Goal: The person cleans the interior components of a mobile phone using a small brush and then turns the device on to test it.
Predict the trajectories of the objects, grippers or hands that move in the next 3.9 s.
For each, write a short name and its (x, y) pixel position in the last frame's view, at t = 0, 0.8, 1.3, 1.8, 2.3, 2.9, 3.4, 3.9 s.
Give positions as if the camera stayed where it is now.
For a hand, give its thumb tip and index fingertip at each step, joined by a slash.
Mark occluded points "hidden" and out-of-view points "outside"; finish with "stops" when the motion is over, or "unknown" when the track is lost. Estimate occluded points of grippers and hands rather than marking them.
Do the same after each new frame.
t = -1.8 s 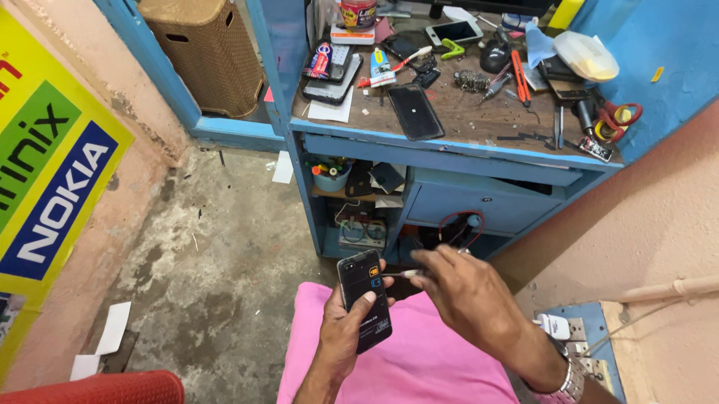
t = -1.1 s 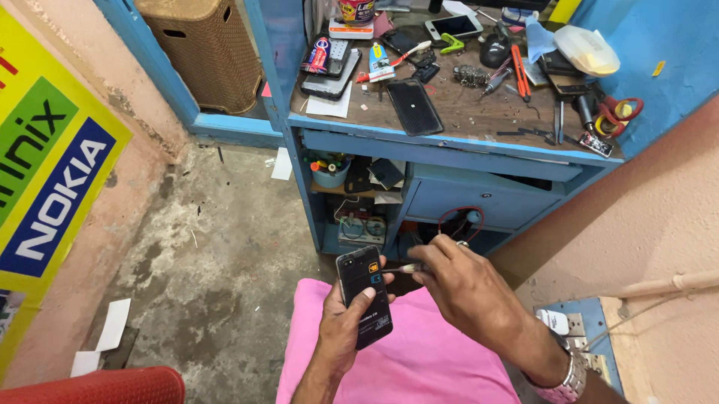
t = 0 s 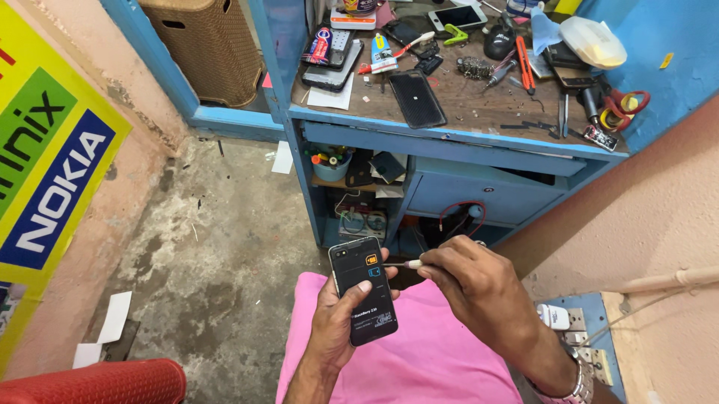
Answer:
small precision screwdriver: (420, 265) (413, 268) (421, 285) (419, 287) (412, 284) (408, 281) (409, 283) (413, 283)
left hand: (368, 283)/(373, 254) (372, 284)/(374, 255) (348, 280)/(363, 249) (345, 279)/(365, 249) (350, 281)/(362, 250) stops
right hand: (424, 271)/(428, 259) (410, 278)/(417, 269) (424, 296)/(425, 281) (425, 300)/(423, 286) (410, 293)/(416, 280) (408, 288)/(415, 279) (407, 285)/(412, 269) (407, 285)/(410, 266)

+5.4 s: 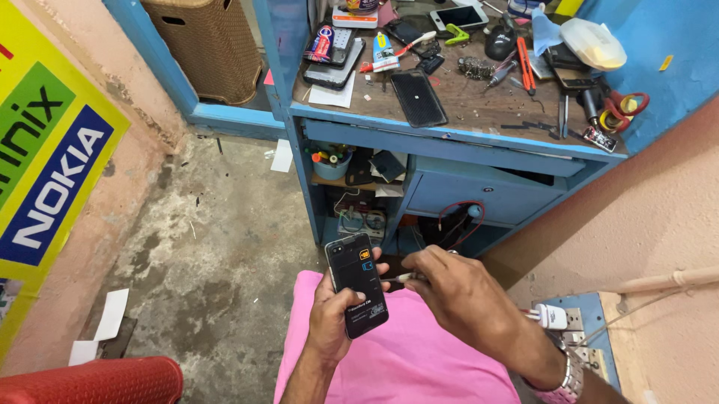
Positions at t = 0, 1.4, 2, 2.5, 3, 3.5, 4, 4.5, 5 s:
small precision screwdriver: (411, 277) (414, 287) (410, 287) (411, 287) (415, 285) (419, 284) (412, 284) (414, 282) (429, 301)
left hand: (357, 299)/(366, 250) (350, 296)/(357, 244) (352, 296)/(358, 245) (353, 295)/(359, 246) (357, 295)/(365, 250) (361, 294)/(368, 250) (358, 290)/(365, 243) (360, 290)/(367, 243) (344, 272)/(362, 237)
right hand: (409, 283)/(412, 263) (416, 300)/(419, 290) (409, 293)/(414, 284) (411, 292)/(417, 278) (411, 290)/(416, 277) (412, 288)/(414, 268) (409, 288)/(417, 268) (409, 287)/(418, 268) (433, 309)/(433, 298)

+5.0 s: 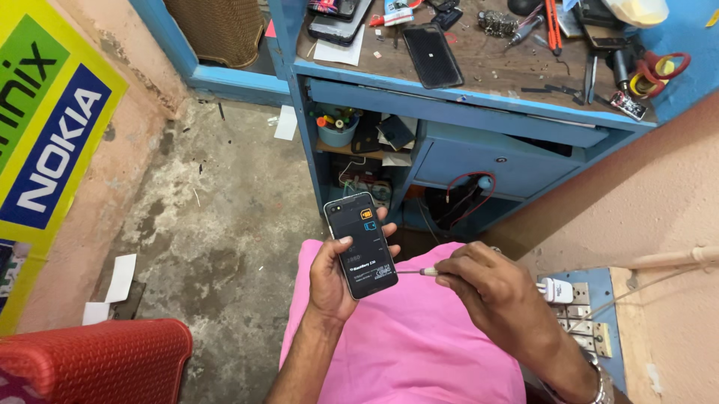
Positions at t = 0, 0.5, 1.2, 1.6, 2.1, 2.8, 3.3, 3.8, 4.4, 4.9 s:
right hand: (440, 280)/(440, 269) (436, 283)/(437, 270) (423, 275)/(432, 267) (420, 277)/(429, 266) (419, 274)/(422, 250) (418, 271)/(421, 243) (419, 274)/(422, 244) (420, 275)/(421, 247) stops

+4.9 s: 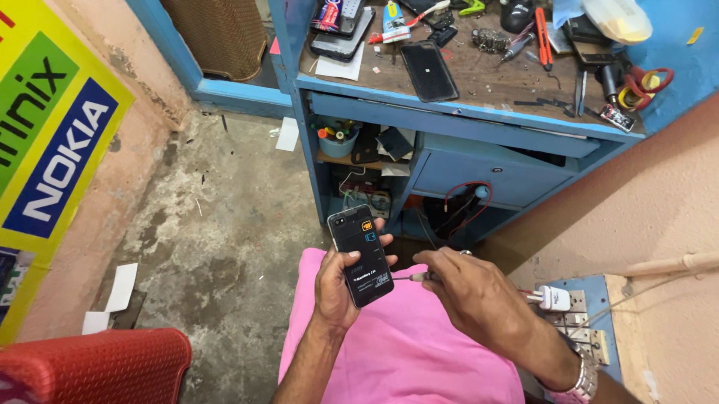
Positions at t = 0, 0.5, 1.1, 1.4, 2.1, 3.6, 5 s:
small precision screwdriver: (427, 276) (440, 272) (395, 285) stops
left hand: (355, 256)/(367, 218) (350, 254)/(367, 215) (346, 247)/(370, 215) (335, 239)/(369, 213) (315, 235)/(365, 215) (319, 238)/(364, 218) (324, 237)/(363, 218)
right hand: (425, 284)/(421, 257) (439, 275)/(446, 255) (400, 295)/(400, 284) (396, 294)/(397, 282) (388, 290)/(397, 280) (391, 289)/(393, 272) (389, 291)/(393, 273)

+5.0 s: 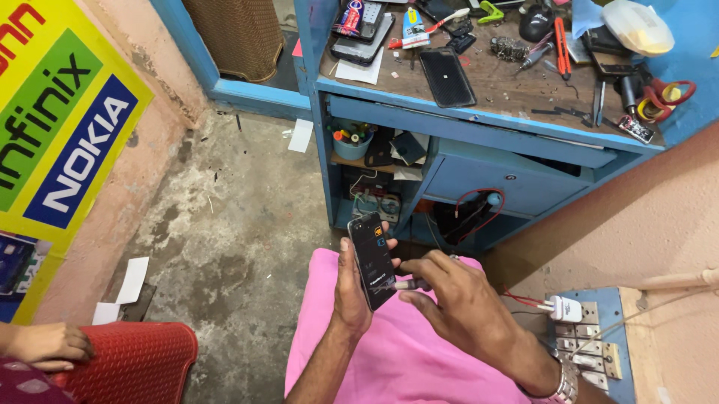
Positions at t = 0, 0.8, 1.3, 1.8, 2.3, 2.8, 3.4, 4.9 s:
small precision screwdriver: (410, 285) (408, 298) (403, 298) stops
left hand: (340, 240)/(377, 222) (322, 235)/(370, 217) (324, 235)/(368, 216) (327, 237)/(366, 217) stops
right hand: (404, 296)/(408, 278) (408, 308)/(412, 296) (406, 312)/(406, 298) (403, 306)/(410, 298) (400, 304)/(411, 298) (399, 303)/(406, 293) stops

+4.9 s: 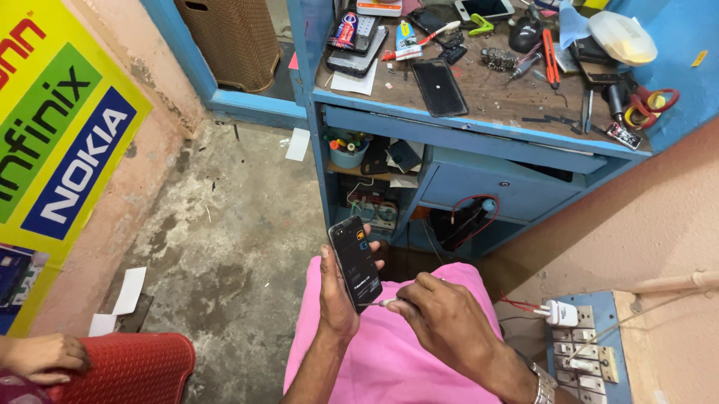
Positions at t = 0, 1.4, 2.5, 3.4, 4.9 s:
black BlackBerry smartphone: (355, 264) (352, 262) (359, 262) (369, 270) (392, 263)
small precision screwdriver: (394, 303) (396, 301) (450, 274) (470, 247) (482, 99)
left hand: (321, 248)/(356, 224) (313, 244)/(351, 221) (302, 240)/(363, 219) (311, 245)/(380, 227) (415, 277)/(385, 231)
right hand: (392, 310)/(399, 296) (394, 309)/(404, 300) (453, 283)/(454, 266) (493, 251)/(472, 250) (409, 268)/(398, 255)

